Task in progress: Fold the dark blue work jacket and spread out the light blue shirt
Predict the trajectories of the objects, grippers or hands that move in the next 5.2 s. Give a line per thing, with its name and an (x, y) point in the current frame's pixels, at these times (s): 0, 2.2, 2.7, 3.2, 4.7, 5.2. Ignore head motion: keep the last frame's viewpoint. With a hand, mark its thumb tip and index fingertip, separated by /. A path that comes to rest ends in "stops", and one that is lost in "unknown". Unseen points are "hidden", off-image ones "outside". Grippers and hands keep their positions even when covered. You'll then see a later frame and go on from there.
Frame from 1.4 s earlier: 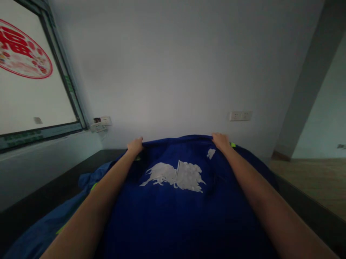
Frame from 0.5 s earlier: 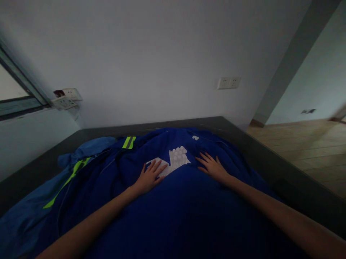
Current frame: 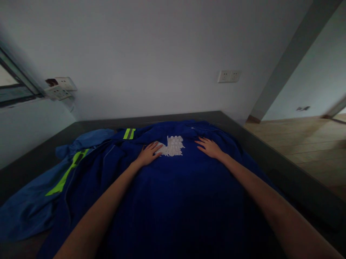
dark blue work jacket: (174, 183) (175, 190) (166, 177) (167, 180) (169, 183) (178, 175)
left hand: (161, 153)/(162, 146) (159, 154)/(159, 148) (151, 147)/(154, 137) (63, 189)/(57, 195) (127, 178)/(129, 163) unknown
right hand: (198, 148)/(195, 142) (290, 172)/(288, 165) (195, 196)/(187, 183) (196, 198)/(188, 186) (139, 168)/(137, 170) (164, 151)/(159, 146)

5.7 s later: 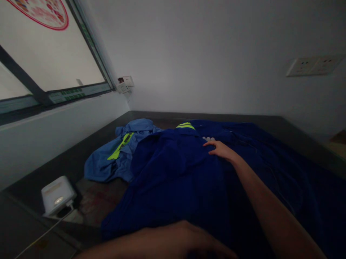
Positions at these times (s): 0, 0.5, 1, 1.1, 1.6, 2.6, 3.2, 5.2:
dark blue work jacket: (211, 183) (204, 183) (202, 186) (201, 186) (202, 184) (209, 200) (209, 199) (203, 168)
right hand: (209, 153)/(202, 146) (188, 154)/(188, 147) (188, 157)/(188, 150) (188, 157)/(187, 150) (188, 157)/(188, 150) (187, 176)/(181, 171) outside (203, 155)/(198, 150)

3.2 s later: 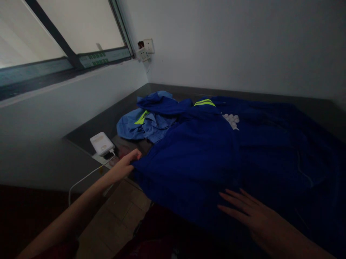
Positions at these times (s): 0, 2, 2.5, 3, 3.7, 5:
dark blue work jacket: (230, 162) (221, 142) (215, 147) (222, 143) (223, 148) (222, 151)
left hand: (138, 166)/(138, 162) (217, 110)/(218, 109) (210, 108)/(207, 106) unknown
right hand: (247, 221)/(215, 209) (224, 130)/(220, 125) (214, 125)/(212, 123) (221, 125)/(221, 118) (231, 128)/(226, 124) (233, 128)/(227, 125)

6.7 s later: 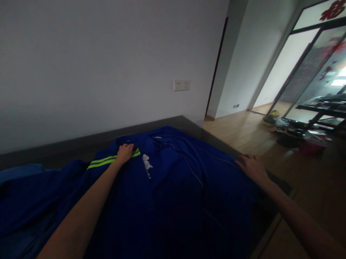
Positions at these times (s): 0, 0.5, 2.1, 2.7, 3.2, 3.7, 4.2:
dark blue work jacket: (151, 194) (151, 192) (139, 200) (133, 205) (136, 205) (139, 196) (141, 193)
left hand: (135, 148)/(135, 148) (132, 150)/(130, 150) (141, 147)/(141, 140) (142, 157)/(141, 148) (170, 168)/(171, 156) (170, 173)/(174, 161) (171, 176)/(175, 165)
right hand: (235, 161)/(236, 158) (232, 159)/(234, 161) outside (205, 183)/(202, 176) (208, 169)/(208, 169) (230, 101)/(232, 102) (195, 147)/(193, 147)

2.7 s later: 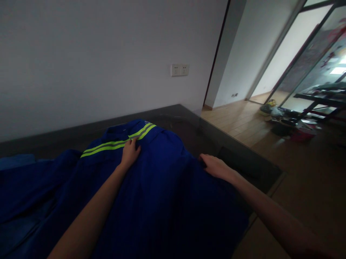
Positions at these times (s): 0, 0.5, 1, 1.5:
dark blue work jacket: (132, 191) (136, 190) (138, 182) (139, 179)
left hand: (140, 146)/(138, 137) (168, 155)/(168, 144) (168, 161)/(172, 149) (169, 163)/(173, 153)
right hand: (203, 169)/(199, 162) (205, 155)/(205, 156) (232, 85)/(233, 86) (193, 135)/(191, 135)

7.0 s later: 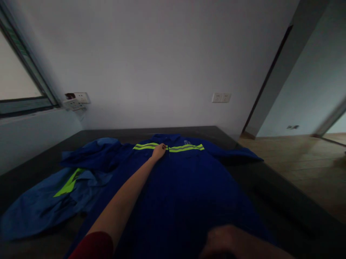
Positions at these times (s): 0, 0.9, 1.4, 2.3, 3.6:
dark blue work jacket: (170, 187) (170, 180) (170, 183) (170, 180) (170, 179)
left hand: (164, 148)/(166, 148) (163, 150)/(165, 148) (166, 151)/(165, 152) (163, 154)/(162, 154) (165, 149)/(164, 151)

